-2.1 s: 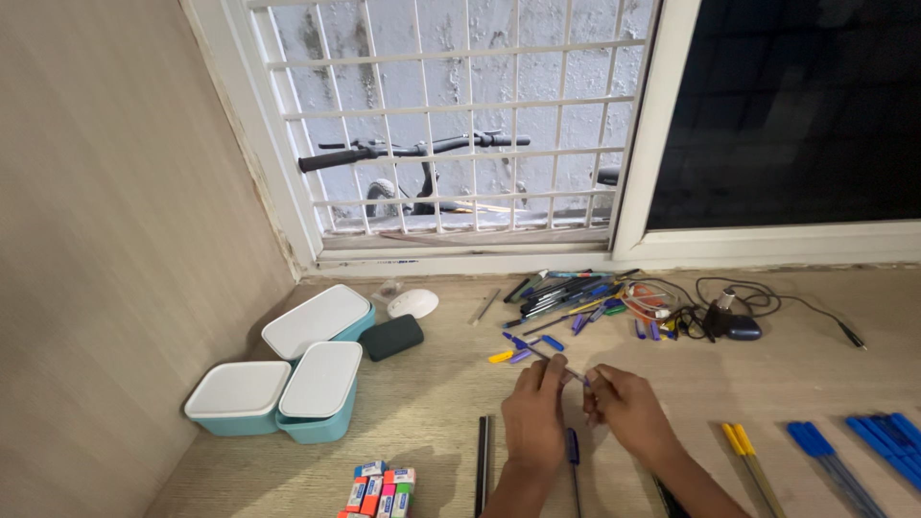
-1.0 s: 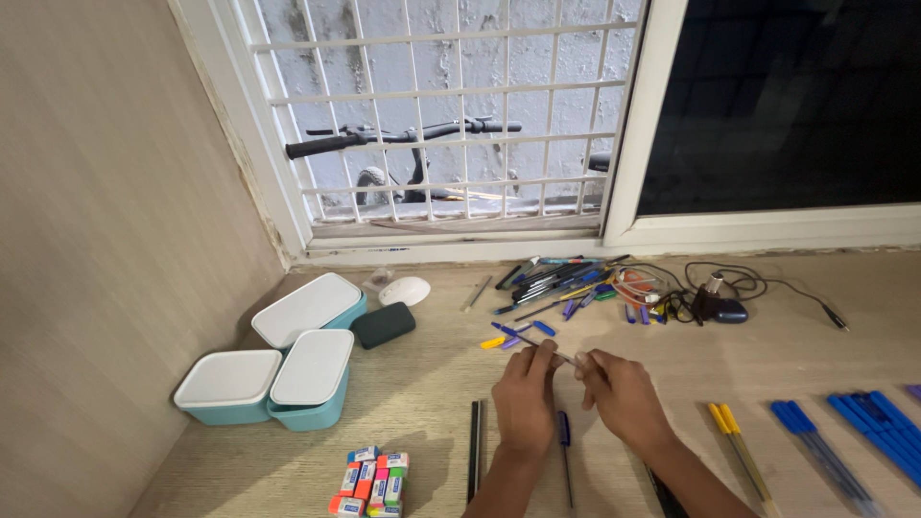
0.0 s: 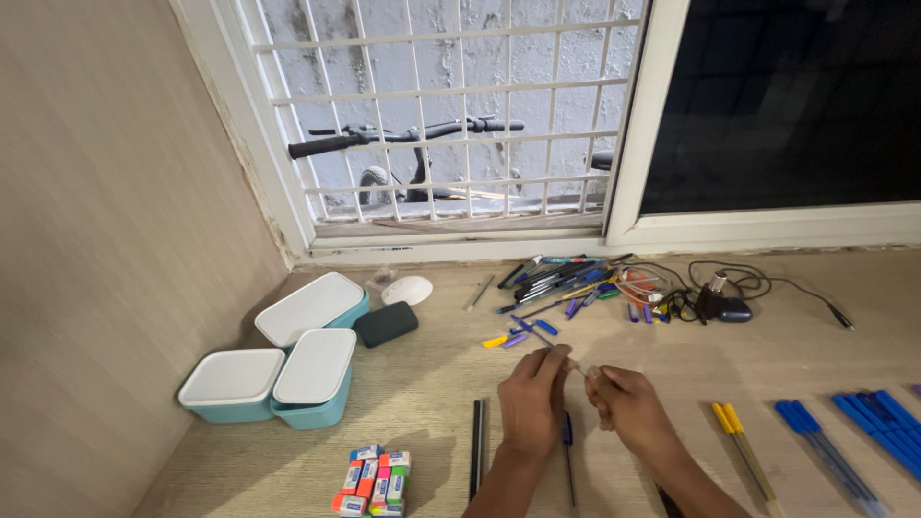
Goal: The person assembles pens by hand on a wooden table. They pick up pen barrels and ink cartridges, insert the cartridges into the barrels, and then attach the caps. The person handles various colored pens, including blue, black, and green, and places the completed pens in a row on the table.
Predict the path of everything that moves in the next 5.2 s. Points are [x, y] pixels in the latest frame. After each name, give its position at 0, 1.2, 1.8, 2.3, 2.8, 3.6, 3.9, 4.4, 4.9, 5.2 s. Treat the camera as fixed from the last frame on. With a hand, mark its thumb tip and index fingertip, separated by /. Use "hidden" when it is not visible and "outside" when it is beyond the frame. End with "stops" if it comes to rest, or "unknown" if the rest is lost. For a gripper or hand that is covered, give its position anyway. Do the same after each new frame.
clear pen with blue grip: [553, 348] [517, 349] [518, 342] [532, 342] [574, 352] [571, 350] [569, 351] [556, 361] [539, 358] [566, 355]
blue pen cap: [517, 331] [517, 331] [511, 323] [534, 291] [586, 295] [584, 314] [577, 314] [556, 343] [534, 340] [578, 327]
left hand: [564, 365]/[565, 346] [522, 358]/[520, 352] [520, 353]/[517, 345] [530, 355]/[535, 351] [570, 370]/[567, 364] [567, 369]/[565, 363] [566, 369]/[564, 363] [555, 367]/[552, 361] [542, 367]/[541, 359] [554, 368]/[555, 355]
right hand: [591, 369]/[594, 401] [560, 341]/[549, 335] [530, 328]/[513, 321] [542, 304]/[540, 292] [578, 306]/[578, 286] [592, 305]/[586, 298] [589, 302]/[584, 298] [562, 328]/[559, 320] [539, 346]/[534, 320] [579, 334]/[575, 309]

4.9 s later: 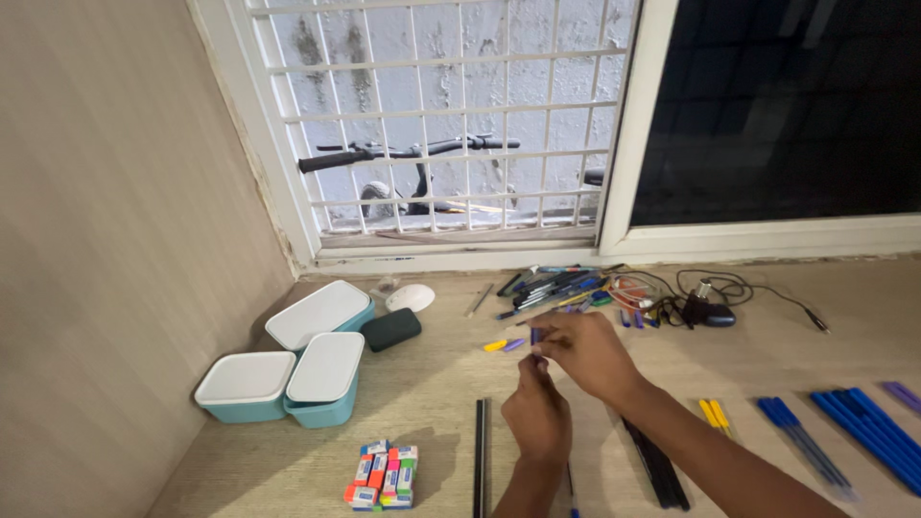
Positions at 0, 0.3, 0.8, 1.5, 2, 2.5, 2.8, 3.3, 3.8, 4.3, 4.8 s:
clear pen with blue grip: [538, 360] [563, 356] [592, 445] [567, 428] [566, 445] [567, 447] [568, 452] [563, 447] [557, 430] [555, 420] [552, 411]
blue pen cap: [535, 338] [575, 326] [588, 401] [566, 416] [562, 423] [560, 417] [561, 420] [558, 417] [555, 418] [554, 414] [552, 411]
left hand: [541, 368]/[539, 361] [552, 368]/[553, 356] [541, 385]/[544, 372] [557, 444]/[561, 434] [554, 435]/[552, 414] [557, 438]/[548, 412] [556, 439]/[549, 411] [549, 435]/[545, 409] [547, 431]/[539, 407] [545, 366]/[539, 356] [514, 324]/[520, 315]
right hand: [538, 347]/[533, 323] [575, 336]/[571, 314] [591, 409]/[586, 384] [569, 419]/[567, 399] [576, 426]/[573, 407] [576, 430]/[573, 409] [574, 434]/[576, 415] [572, 436]/[571, 420] [571, 433]/[570, 419] [588, 395]/[587, 396] [610, 322]/[608, 318]

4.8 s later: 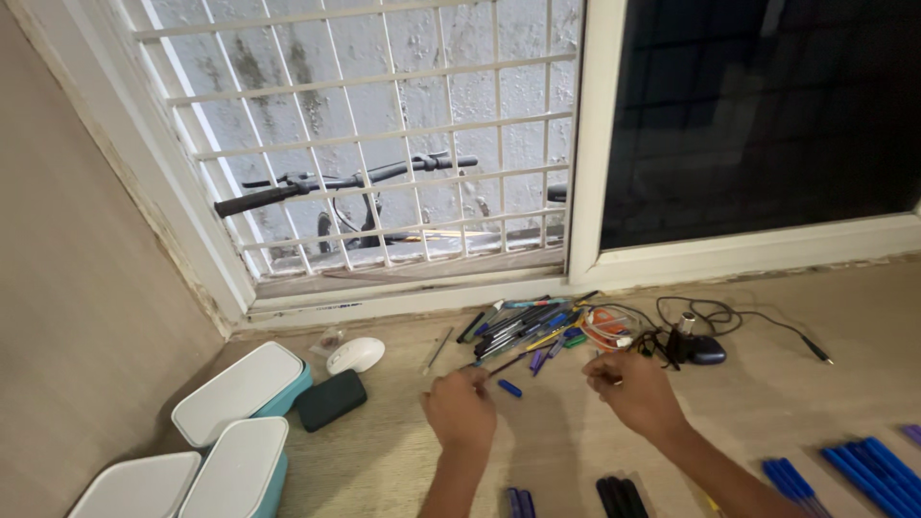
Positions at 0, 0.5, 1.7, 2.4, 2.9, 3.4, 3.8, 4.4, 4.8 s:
black and silver striped pencil: hidden hidden hidden hidden hidden hidden hidden [462, 346] [502, 334]
left hand: [476, 388]/[484, 376] [462, 378]/[471, 368] [456, 368]/[456, 344] [457, 379]/[457, 359] [461, 375]/[457, 358] [454, 367]/[455, 358] [451, 365]/[452, 359] [451, 365]/[450, 357] [473, 365]/[467, 347]
right hand: [590, 381]/[588, 373] [571, 341]/[563, 336] [528, 316]/[518, 311] [521, 349]/[524, 333] [526, 342]/[522, 337] [497, 348]/[489, 345] [484, 360]/[482, 352] [494, 350]/[483, 338] [559, 321]/[546, 311]

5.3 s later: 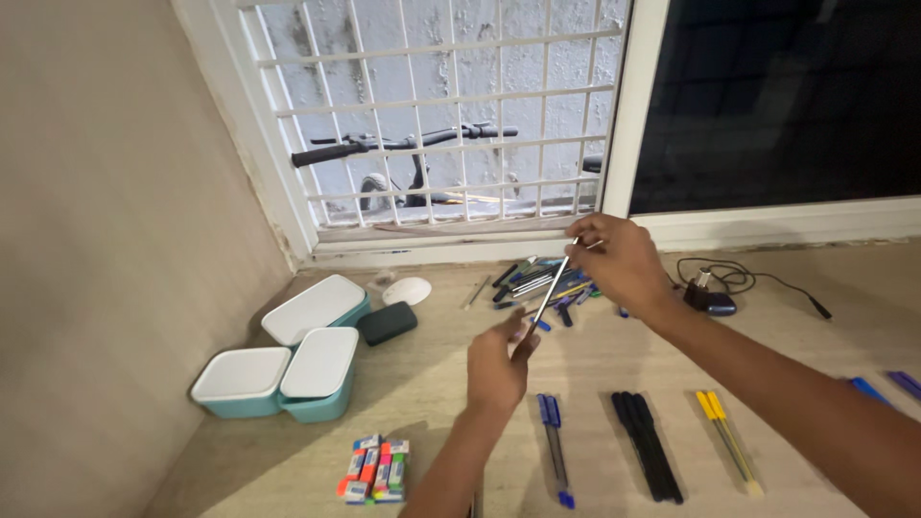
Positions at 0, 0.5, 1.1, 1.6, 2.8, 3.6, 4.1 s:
black and silver striped pencil: [553, 286] [502, 397] [475, 462] [479, 454] [481, 454] [483, 451] [484, 444]
left hand: [535, 338]/[526, 308] [513, 466]/[487, 420] outside/[467, 461] [497, 512]/[472, 462] outside/[480, 480] outside/[482, 469] outside/[484, 450]
right hand: [571, 250]/[572, 238] [513, 332]/[512, 320] [483, 403]/[487, 390] [479, 399]/[484, 392] [486, 400]/[474, 381] [482, 396]/[474, 383] [489, 393]/[480, 376]

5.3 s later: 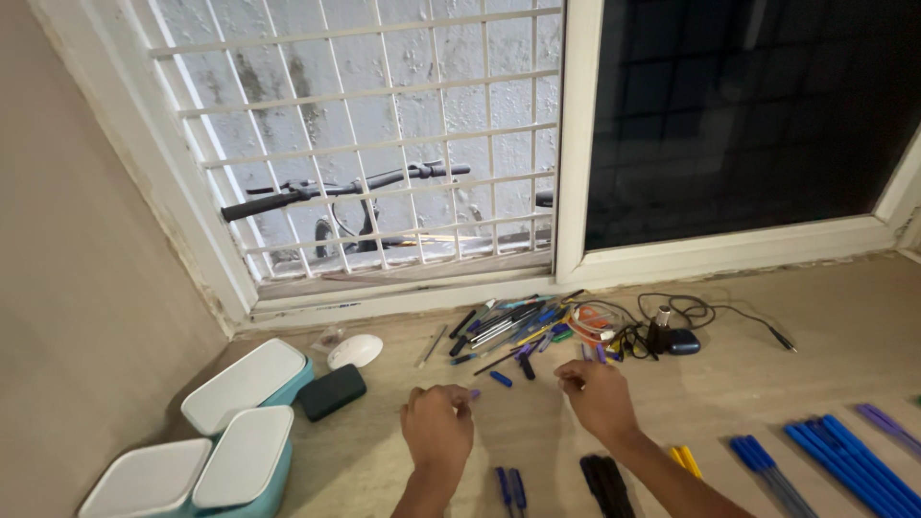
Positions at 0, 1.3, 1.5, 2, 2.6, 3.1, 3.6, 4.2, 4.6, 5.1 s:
black pen barrel: hidden hidden hidden hidden [489, 320] [492, 353] [492, 391] stops
left hand: [460, 407]/[468, 402] [465, 353]/[462, 340] [474, 347]/[477, 339] [480, 343]/[478, 334] [464, 342]/[468, 331] [501, 372]/[488, 360] [506, 404]/[492, 401] [493, 405]/[483, 403] stops
right hand: [562, 382]/[559, 373] [531, 299]/[526, 295] [533, 311]/[519, 303] [534, 316]/[521, 312] [532, 312]/[501, 290] [491, 351]/[495, 345] [511, 379]/[506, 365] [496, 369]/[490, 370] [492, 366]/[475, 367] [475, 375]/[464, 374]

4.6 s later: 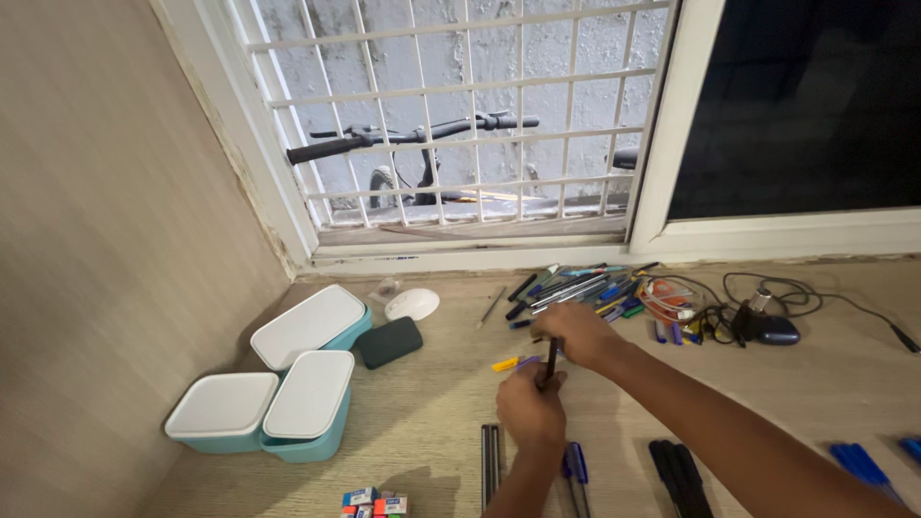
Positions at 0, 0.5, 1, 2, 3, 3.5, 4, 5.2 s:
black pen barrel: [550, 364] [551, 362] [552, 360] [564, 363] [563, 363] [565, 359] [543, 347] [545, 346]
thin dark ink refill: [540, 340] hidden hidden [604, 311] [572, 333] [572, 330] [536, 313] [536, 314]
left hand: [561, 376]/[549, 378] [559, 376]/[550, 373] [563, 374]/[551, 375] [574, 375]/[565, 369] [573, 374]/[563, 367] [572, 371]/[565, 365] [557, 353]/[548, 358] [557, 364]/[548, 358]
right hand: [556, 337]/[537, 335] [540, 344]/[526, 341] [568, 324]/[534, 307] [597, 323]/[589, 310] [574, 333]/[574, 317] [601, 318]/[593, 309] [633, 332]/[630, 320] [677, 342]/[663, 334]

